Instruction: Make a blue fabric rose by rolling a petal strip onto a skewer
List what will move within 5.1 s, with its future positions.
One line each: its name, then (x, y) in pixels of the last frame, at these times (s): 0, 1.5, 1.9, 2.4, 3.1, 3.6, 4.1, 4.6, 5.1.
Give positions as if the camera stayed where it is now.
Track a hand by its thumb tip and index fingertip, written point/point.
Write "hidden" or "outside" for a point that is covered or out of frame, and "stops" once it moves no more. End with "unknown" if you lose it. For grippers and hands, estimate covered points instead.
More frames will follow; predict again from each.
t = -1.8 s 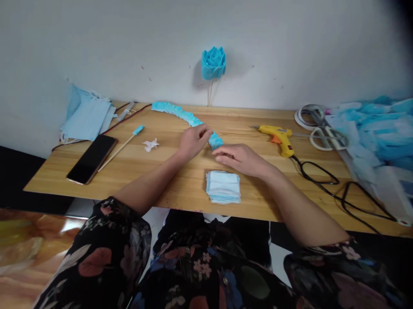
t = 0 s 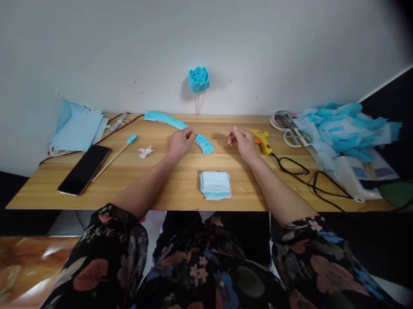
wooden skewer with blue fabric tip: (116, 156) (116, 156) (122, 150) (110, 131) (197, 132) (190, 132) (192, 130) (193, 133) (196, 132)
yellow hot glue gun: (261, 138) (261, 138) (261, 138) (261, 138) (261, 138) (244, 130) (233, 109) (233, 110) (238, 108)
left hand: (195, 132)/(194, 140) (116, 140)/(117, 146) (120, 151)/(117, 157) (115, 135)/(116, 137) (193, 134)/(192, 135) (187, 133)/(188, 135) (186, 133)/(188, 135) (188, 136)/(189, 138) (191, 136)/(191, 138)

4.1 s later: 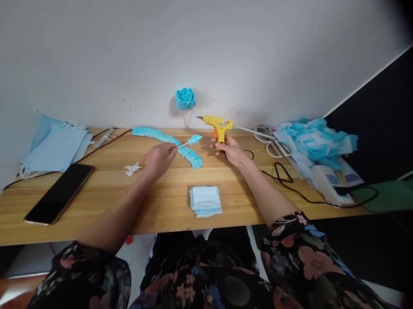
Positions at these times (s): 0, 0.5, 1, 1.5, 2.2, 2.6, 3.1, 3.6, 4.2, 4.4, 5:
wooden skewer with blue fabric tip: (180, 147) (180, 150) (182, 150) (176, 153) (170, 152) (165, 154) (171, 155) (173, 159) (177, 158) (176, 156) (179, 150)
yellow hot glue gun: (218, 125) (218, 127) (223, 125) (229, 112) (347, 104) (268, 152) (261, 155) (260, 154) (258, 154) (258, 155) (250, 153)
left hand: (175, 149)/(177, 150) (177, 151)/(178, 153) (179, 151)/(180, 153) (183, 151)/(185, 143) (172, 144)/(171, 146) (167, 148)/(168, 149) (170, 154)/(171, 150) (175, 160)/(177, 150) (179, 160)/(179, 151) (178, 159)/(177, 150) (178, 153)/(181, 150)
right hand: (215, 146)/(216, 136) (218, 142)/(218, 137) (223, 137)/(224, 137) (229, 118)/(226, 125) (321, 120)/(314, 122) (258, 162)/(255, 162) (253, 164)/(251, 165) (253, 163)/(250, 164) (251, 163)/(249, 163) (251, 163)/(249, 165) (242, 162)/(243, 164)

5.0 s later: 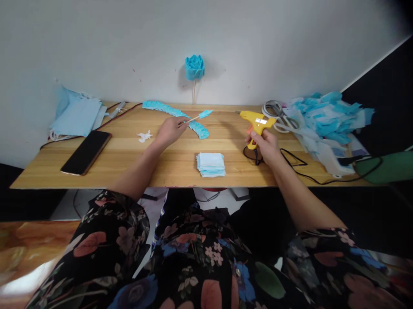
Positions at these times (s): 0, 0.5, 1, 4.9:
wooden skewer with blue fabric tip: (188, 121) (181, 119) (181, 119) (178, 125)
yellow hot glue gun: (257, 122) (246, 91) (240, 97) (235, 101)
left hand: (187, 123)/(190, 122) (179, 122)/(183, 121) (179, 121)/(182, 119) (209, 199)/(213, 198)
right hand: (249, 130)/(250, 134) (247, 98)/(239, 101) (239, 101)/(233, 104) (235, 106)/(227, 110)

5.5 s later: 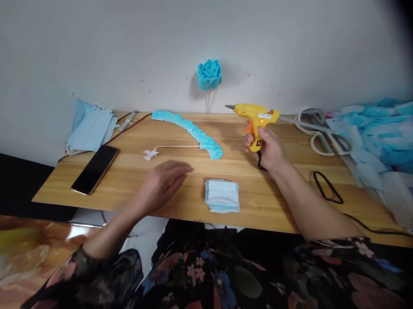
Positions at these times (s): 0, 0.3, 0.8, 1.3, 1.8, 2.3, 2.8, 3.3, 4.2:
wooden skewer with blue fabric tip: (184, 147) (189, 146) (196, 130) (195, 139) (197, 141) (199, 142) (210, 147) stops
yellow hot glue gun: (256, 116) (253, 121) (258, 119) (267, 129) (246, 157) (247, 156) (251, 152) stops
left hand: (184, 174)/(193, 170) (187, 148)/(193, 144) (197, 133)/(197, 137) (197, 140)/(199, 143) (196, 145)/(200, 144) (199, 147)/(201, 146) (209, 153)/(211, 154) stops
right hand: (256, 127)/(246, 128) (251, 130)/(242, 130) (255, 127)/(245, 129) (261, 139)/(254, 140) (241, 167)/(239, 168) (243, 164)/(240, 169) (247, 160)/(244, 166) (245, 161)/(246, 170) (245, 162)/(251, 171)

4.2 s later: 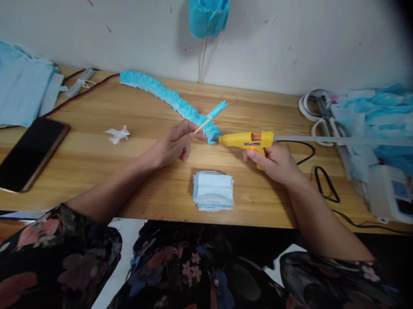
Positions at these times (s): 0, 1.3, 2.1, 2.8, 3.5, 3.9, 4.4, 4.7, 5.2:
wooden skewer with blue fabric tip: (199, 130) (201, 131) (201, 131) (197, 131) (193, 131) (193, 132) (195, 135) (191, 132) (184, 131)
yellow hot glue gun: (250, 141) (255, 138) (253, 139) (286, 119) (282, 133) (285, 131) (288, 130) (279, 134) (266, 142)
left hand: (199, 135)/(200, 137) (206, 136)/(201, 139) (204, 135)/(199, 138) (191, 135)/(196, 137) (188, 131)/(197, 130) (187, 131)/(197, 133) (188, 134)/(202, 135) (187, 132)/(198, 132) (186, 131)/(197, 129)
right hand: (243, 151)/(246, 161) (248, 150)/(260, 160) (247, 150)/(258, 159) (289, 122)/(268, 139) (280, 143)/(261, 152) (284, 140)/(265, 152) (289, 136)/(269, 151) (277, 143)/(263, 155) (258, 153)/(257, 161)

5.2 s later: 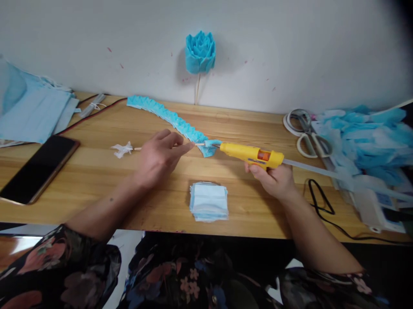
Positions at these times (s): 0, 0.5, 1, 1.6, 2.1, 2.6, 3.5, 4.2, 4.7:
yellow hot glue gun: (254, 155) (250, 157) (249, 158) (253, 156) (254, 155) (265, 149) (256, 153) (258, 152) (261, 151)
right hand: (247, 165)/(248, 173) (242, 167)/(244, 172) (241, 166)/(235, 160) (245, 164)/(237, 158) (246, 163)/(239, 157) (258, 158)/(245, 159) (249, 162)/(243, 169) (251, 161)/(248, 167) (253, 160)/(250, 165)

